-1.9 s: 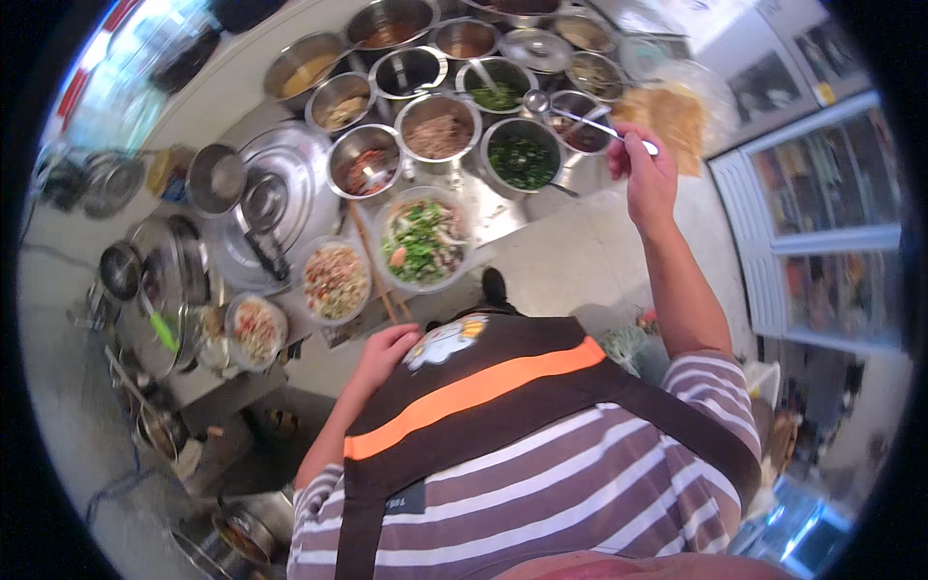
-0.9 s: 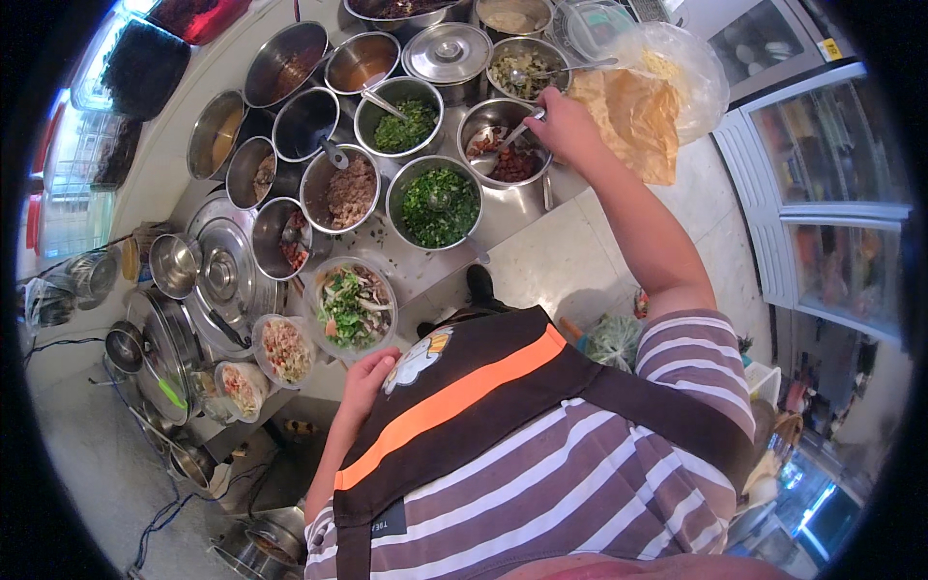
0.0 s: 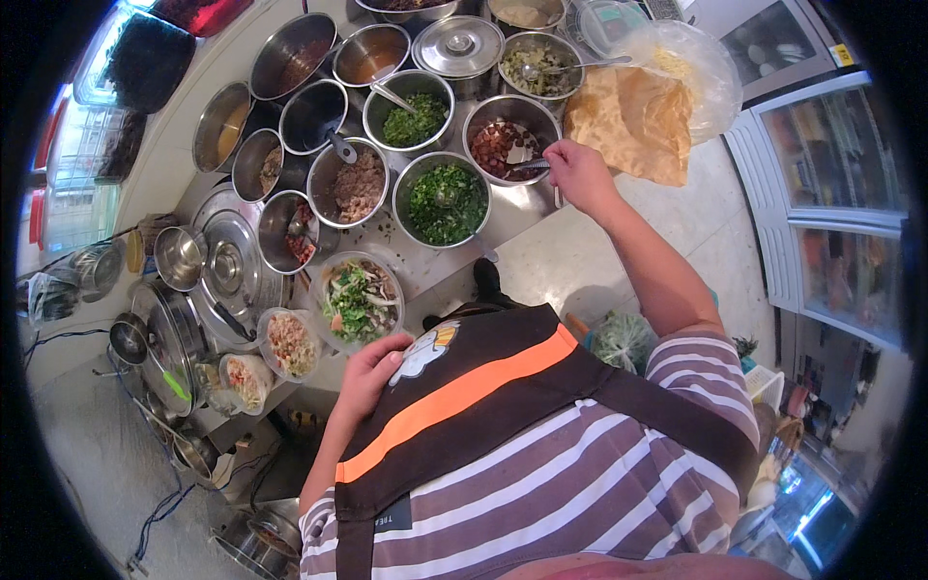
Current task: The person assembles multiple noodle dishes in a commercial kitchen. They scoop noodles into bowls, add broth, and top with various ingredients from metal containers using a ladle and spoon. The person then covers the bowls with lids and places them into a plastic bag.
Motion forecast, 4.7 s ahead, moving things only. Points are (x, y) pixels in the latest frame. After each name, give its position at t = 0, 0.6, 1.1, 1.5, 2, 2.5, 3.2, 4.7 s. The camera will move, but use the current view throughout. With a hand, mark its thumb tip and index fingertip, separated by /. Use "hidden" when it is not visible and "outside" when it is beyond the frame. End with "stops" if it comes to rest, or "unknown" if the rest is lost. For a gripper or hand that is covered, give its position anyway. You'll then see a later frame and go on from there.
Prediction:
steel spoon with flat handle: (531, 164) (553, 134) (349, 263) (446, 202) (557, 143) (509, 148) (553, 128) (237, 353)
left hand: (399, 356)/(407, 342) (399, 369)/(407, 354) (372, 422)/(378, 406) (353, 451)/(360, 438) (375, 423)/(383, 407) (398, 417)/(404, 402) (419, 398)/(420, 383) (355, 462)/(358, 447)
right hand: (553, 155)/(549, 157) (601, 131)/(593, 142) (393, 230)/(396, 234) (323, 298)/(319, 287) (587, 140)/(588, 133) (533, 151)/(526, 145) (593, 132)/(576, 133) (247, 330)/(242, 325)

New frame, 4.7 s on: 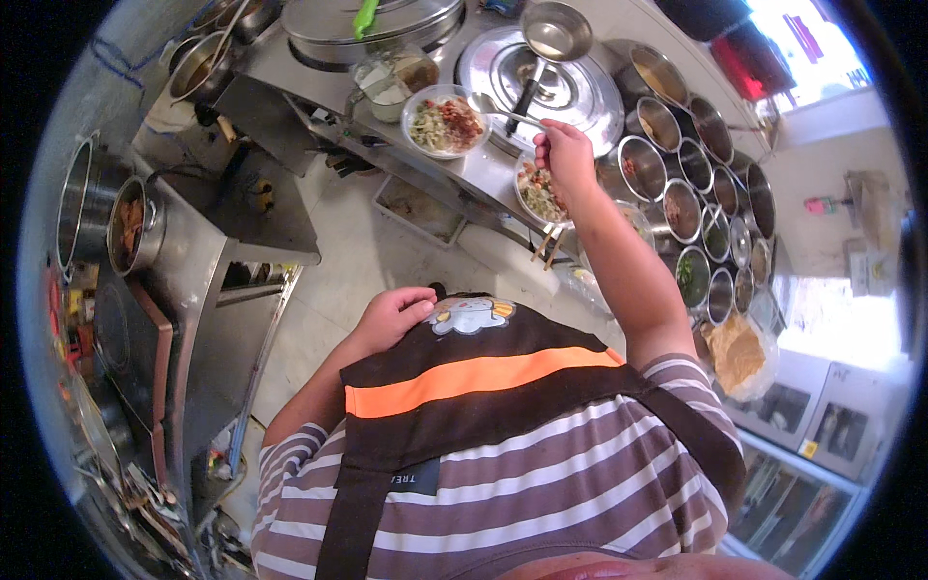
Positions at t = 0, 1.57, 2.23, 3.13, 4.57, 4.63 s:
steel spoon with flat handle: (512, 116) (715, 311) (712, 303) stops
left hand: (428, 306)/(435, 298) (548, 318)/(541, 314) (571, 324)/(563, 318) (550, 320)/(542, 312) (540, 322)/(533, 315) (545, 323)/(536, 317)
right hand: (550, 131)/(540, 121) (722, 311)/(727, 310) (688, 288)/(686, 289) (710, 295)/(705, 289) (691, 274)/(684, 272) (696, 278)/(688, 276)

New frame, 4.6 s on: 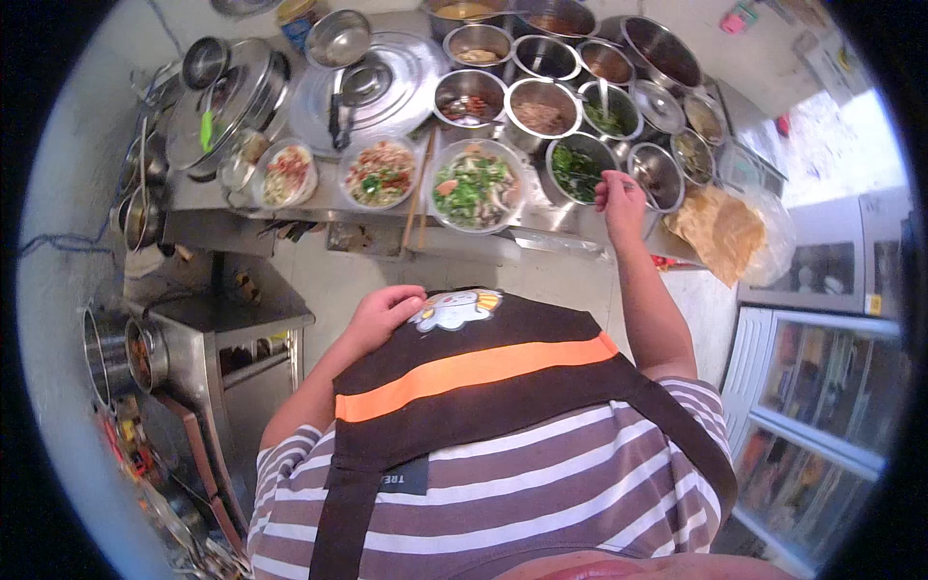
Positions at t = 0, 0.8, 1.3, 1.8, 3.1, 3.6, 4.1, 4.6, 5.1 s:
slender steel scallion spoon: (590, 177) (637, 177) (411, 115) (297, 155) hidden hidden (608, 195) stops
long steel chili ladle: hidden hidden hidden hidden (663, 70) (664, 67) (665, 65) (686, 67) (698, 65)
left hand: (419, 302)/(423, 297) (423, 293)/(429, 288) (351, 295)/(360, 288) (318, 309)/(328, 302) (498, 271)/(500, 264) (518, 269)/(511, 265) (529, 268)/(520, 261) (529, 256)/(521, 250) (523, 255)/(516, 248)
right hand: (611, 173)/(603, 175) (656, 180)/(648, 180) (454, 100)/(447, 104) (318, 141)/(318, 143) (670, 78)/(679, 75) (665, 44)/(663, 43) (673, 55)/(665, 56) (720, 71)/(711, 70) (729, 73)/(722, 73)

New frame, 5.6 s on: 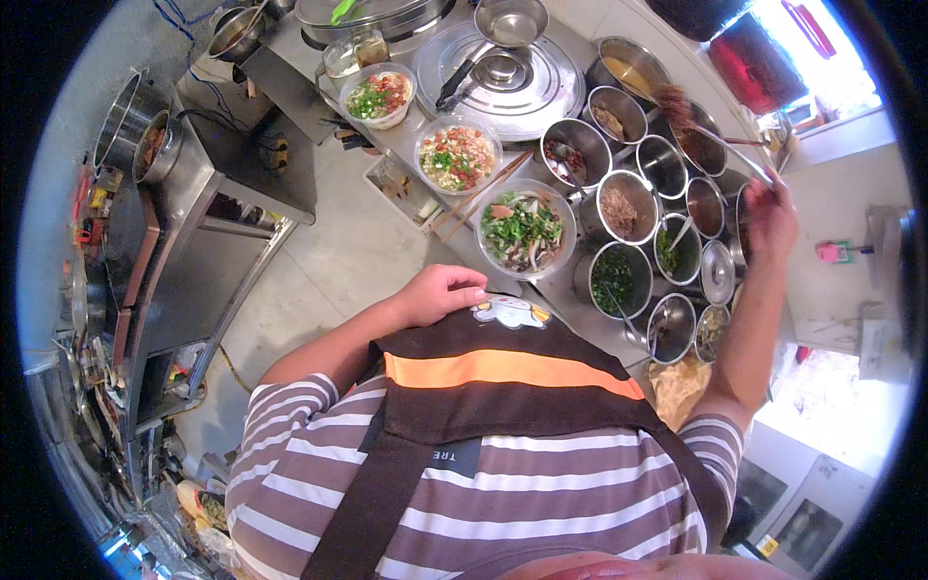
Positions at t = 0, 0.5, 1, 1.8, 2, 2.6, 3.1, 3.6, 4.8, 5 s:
long steel chili ladle: (721, 141) (506, 144) (504, 143) (523, 139) (528, 143) (436, 69) (388, 87) (573, 71) (752, 251) (741, 241)
left hand: (480, 296)/(484, 285) (416, 282)/(424, 274) (402, 276)/(413, 268) (401, 278)/(410, 270) unknown
right hand: (777, 184)/(767, 173) (543, 151)/(538, 143) (536, 161)/(533, 150) (569, 152)/(562, 145) (578, 152)/(571, 147) (464, 75)/(462, 70) (409, 98)/(402, 88) (632, 110)/(620, 98) (767, 254)/(760, 251) (751, 251)/(748, 249)

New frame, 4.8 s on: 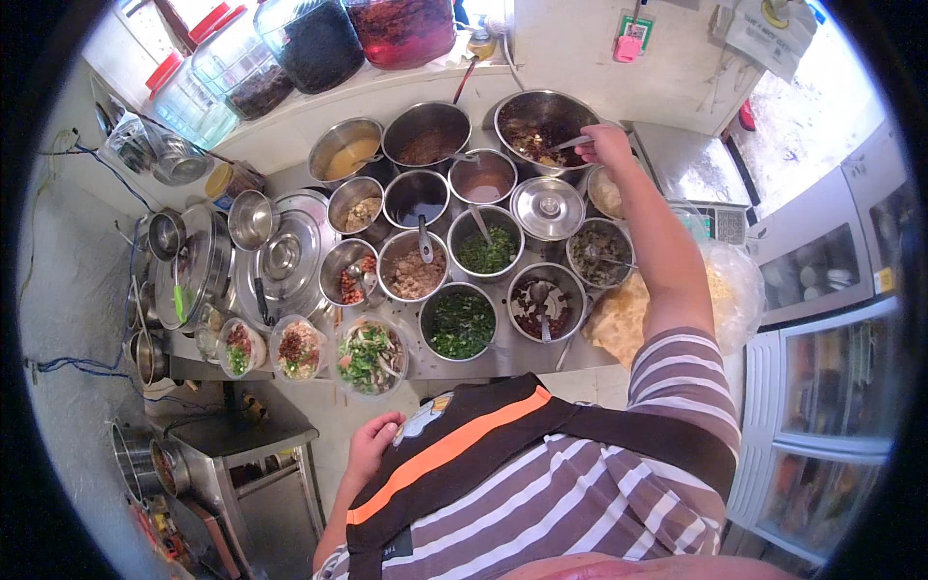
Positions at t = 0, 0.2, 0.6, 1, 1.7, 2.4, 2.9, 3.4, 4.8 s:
long steel chili ladle: (567, 144) (558, 146) (562, 138) (578, 134) (590, 133) (242, 308) (247, 326) (245, 325) (568, 154)
left hand: (392, 426)/(399, 419) (401, 426)/(405, 418) (406, 425)/(409, 416) (402, 420)/(409, 413) (400, 428)/(402, 417) (313, 457)/(320, 446) (294, 468)/(302, 457) (292, 470)/(301, 461) (346, 453)/(357, 447)
right hand: (580, 129)/(575, 134) (572, 142)/(572, 141) (578, 126)/(570, 129) (609, 127)/(600, 130) (626, 135)/(617, 139) (252, 302)/(253, 296) (253, 335)/(251, 326) (250, 333)/(251, 324) (592, 142)/(584, 147)

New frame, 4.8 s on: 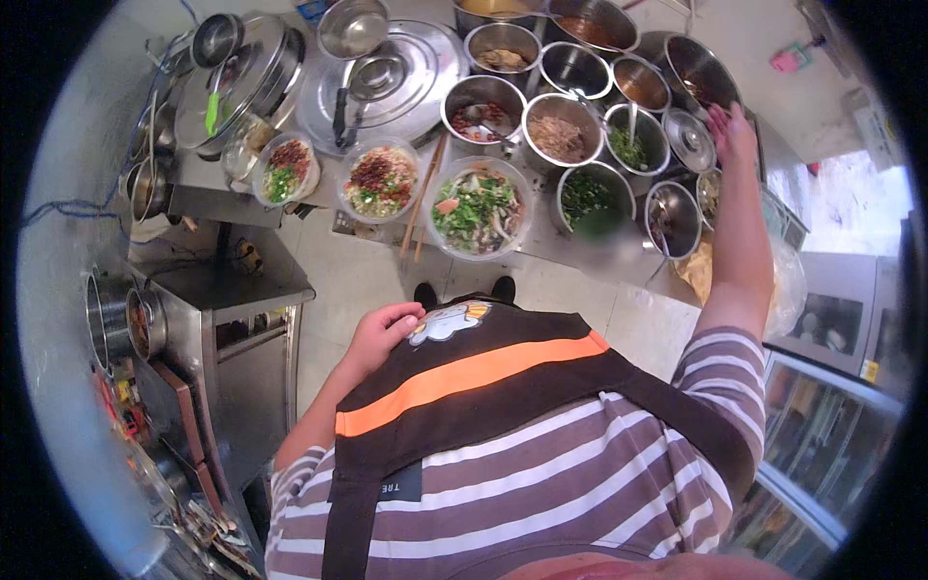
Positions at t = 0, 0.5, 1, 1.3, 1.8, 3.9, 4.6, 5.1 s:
clear round plastic lid: hidden hidden hidden hidden hidden (461, 208) (441, 217) (441, 217)
stack of clear plastic lids: hidden (763, 212) (753, 210) (750, 210) hidden (352, 270) (356, 276) (355, 278)
left hand: (410, 322)/(419, 318) (429, 303)/(438, 297) (461, 304)/(458, 296) (461, 311)/(457, 301) (442, 294)/(446, 282) (291, 274)/(299, 254) (292, 279)/(295, 254) (298, 286)/(296, 253)
right hand: (728, 101)/(716, 101) (811, 178)/(800, 177) (758, 221)/(753, 226) (764, 223)/(761, 226) (820, 235)/(817, 228) (453, 215)/(458, 175) (389, 240)/(398, 204) (347, 296)/(335, 267)

